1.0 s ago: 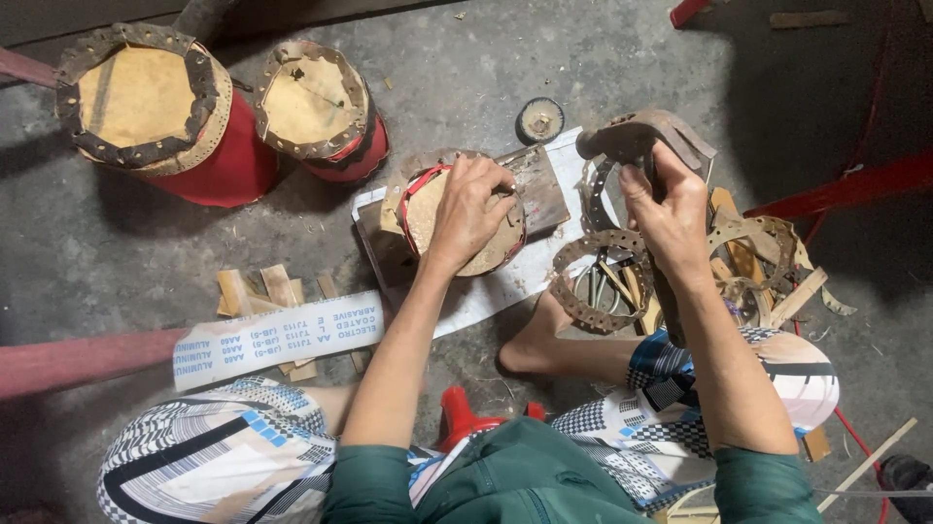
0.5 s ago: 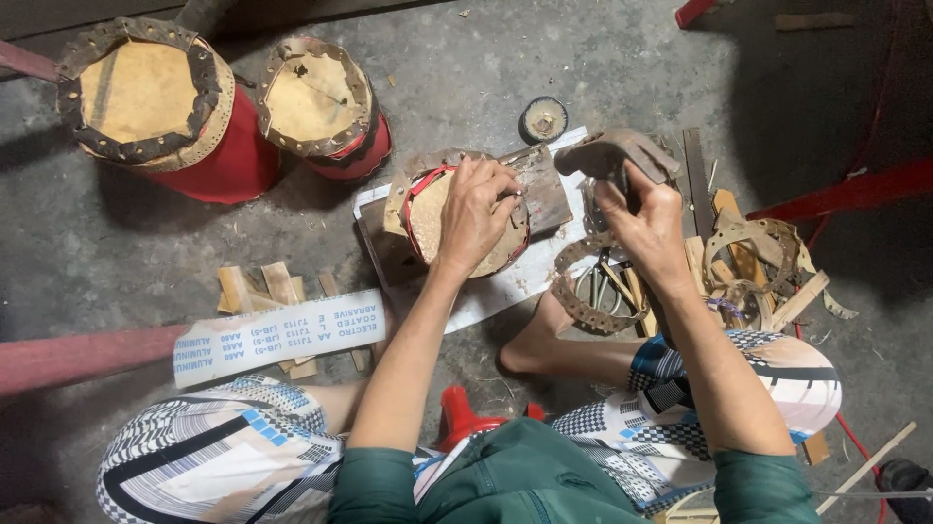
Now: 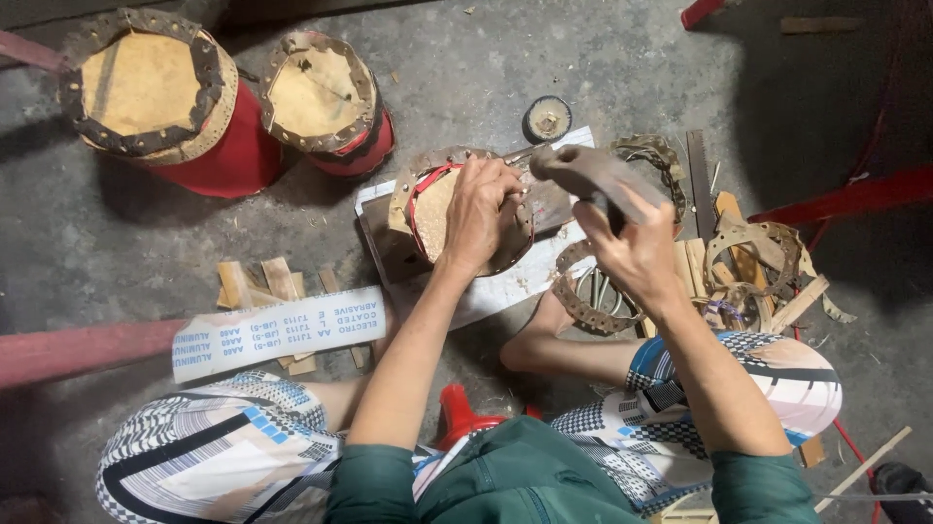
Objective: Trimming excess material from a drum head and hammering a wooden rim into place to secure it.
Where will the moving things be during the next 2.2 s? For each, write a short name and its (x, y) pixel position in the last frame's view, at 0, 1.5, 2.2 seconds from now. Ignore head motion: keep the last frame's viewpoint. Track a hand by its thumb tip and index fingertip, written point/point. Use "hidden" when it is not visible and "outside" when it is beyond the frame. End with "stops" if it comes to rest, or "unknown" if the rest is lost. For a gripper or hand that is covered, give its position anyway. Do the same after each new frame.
claw hammer: (609, 192) (663, 160) (584, 230)
left hand: (520, 200)/(519, 196) (516, 179)/(520, 175) (509, 179)/(510, 179)
right hand: (567, 200)/(567, 180) (637, 173)/(639, 158) (586, 232)/(607, 205)

